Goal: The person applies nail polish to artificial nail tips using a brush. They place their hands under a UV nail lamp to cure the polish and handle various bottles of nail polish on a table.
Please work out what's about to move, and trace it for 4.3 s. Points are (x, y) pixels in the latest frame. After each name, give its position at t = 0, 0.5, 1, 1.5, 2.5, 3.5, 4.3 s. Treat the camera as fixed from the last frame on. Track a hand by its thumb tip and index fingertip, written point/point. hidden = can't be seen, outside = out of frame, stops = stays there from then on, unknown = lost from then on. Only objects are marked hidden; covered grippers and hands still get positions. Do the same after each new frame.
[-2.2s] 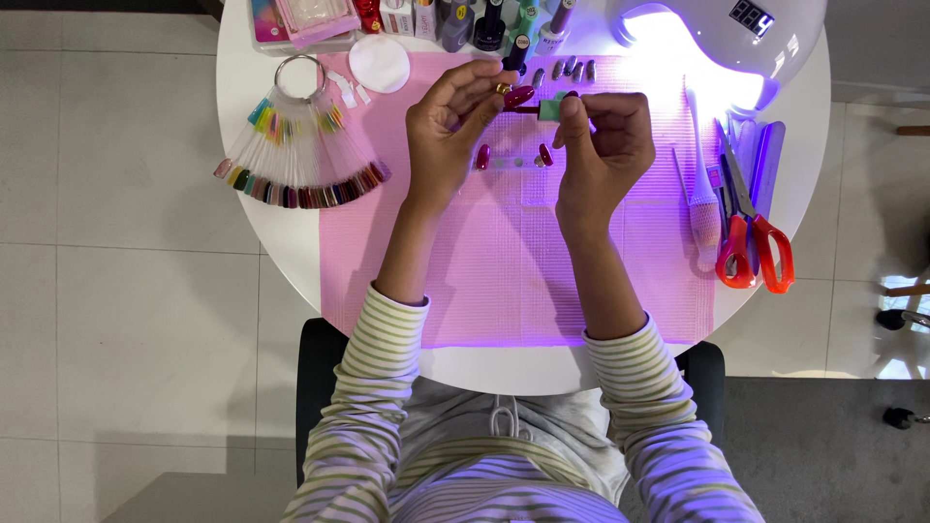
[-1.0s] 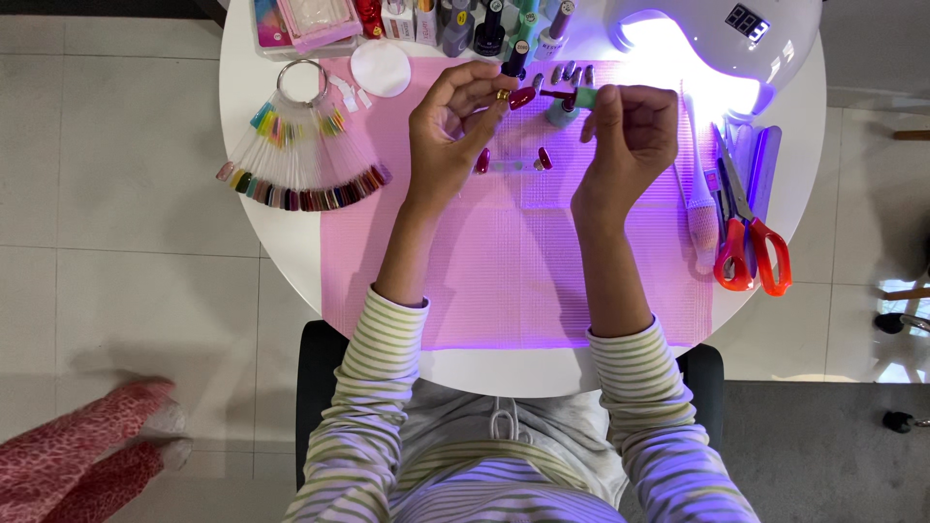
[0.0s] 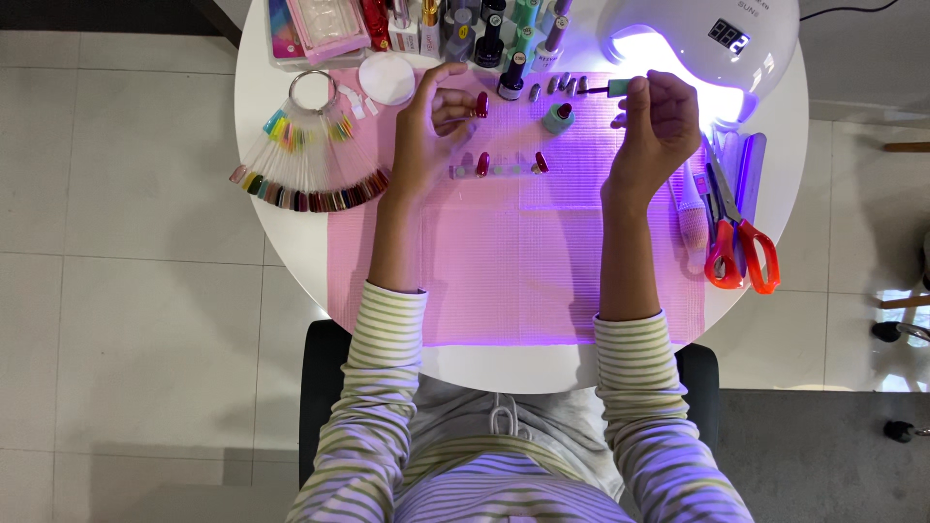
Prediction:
green polish cap with brush: (619, 89) (614, 89) (609, 92) (603, 92) (595, 89) (494, 96) (478, 71)
green nail polish bottle: (558, 118) (558, 118) (558, 118) (558, 118) (570, 96) (481, 105) (464, 89)
left hand: (481, 125)/(463, 72) (483, 132)/(462, 72) (483, 134)/(460, 72) (480, 133)/(460, 73) (432, 102)/(434, 59) (477, 103)/(489, 79) (453, 99)/(461, 64)
right hand: (638, 77)/(648, 77) (631, 77)/(642, 76) (618, 80)/(631, 74) (607, 83)/(617, 78) (564, 103)/(603, 52) (507, 96)/(502, 86) (469, 74)/(495, 67)

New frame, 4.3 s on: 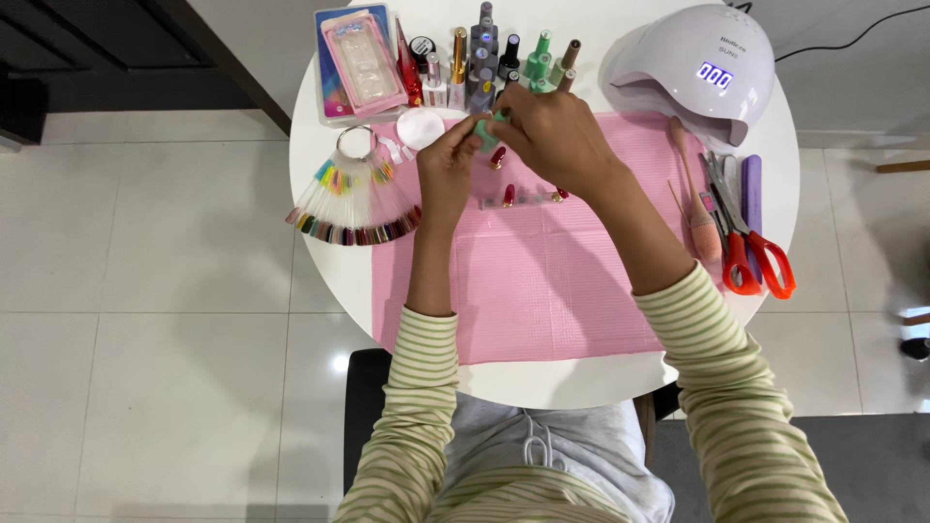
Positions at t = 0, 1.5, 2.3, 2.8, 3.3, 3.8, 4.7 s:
red nail tip on gold stand: (497, 157) (526, 158) (621, 155) stops
green polish cap with brush: (500, 118) (474, 117) stops
clear holder strip with red nail tips: (523, 199) (523, 199) (523, 199) (523, 199) (523, 199) (523, 201) (534, 103)
left hand: (475, 145)/(482, 114) (477, 140)/(471, 124) (477, 143)/(472, 127) (447, 153)/(438, 105) (469, 166)/(497, 143) (499, 218)/(496, 196) (530, 136)/(512, 124)
right hand: (492, 121)/(513, 114) (584, 158)/(522, 171) (617, 225)/(595, 191) (621, 215)/(614, 162) (662, 140)/(669, 117) (650, 135)/(656, 170) (565, 125)/(584, 116)

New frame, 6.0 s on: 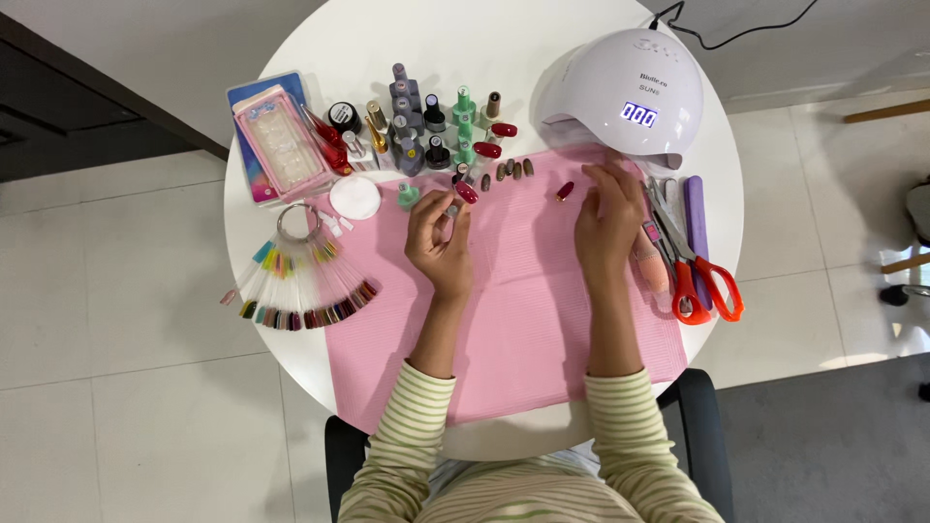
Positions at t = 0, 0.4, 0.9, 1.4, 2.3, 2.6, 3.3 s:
clear holder strip with red nail tips: (478, 170) (475, 168) (477, 169) (467, 166) (471, 166) (472, 166) (457, 162)
red nail tip on gold stand: (487, 150) (484, 147) (487, 147) (474, 144) (480, 143) (482, 143) (463, 139)
red nail tip on gold stand: hidden hidden hidden (522, 191) (464, 168) (466, 169) (451, 170)
right hand: (593, 188)/(585, 172) (581, 147)/(593, 163) (591, 162)/(588, 142) (502, 203)/(524, 210) (464, 173)/(463, 159) (467, 173)/(469, 159) (439, 194)/(444, 183)

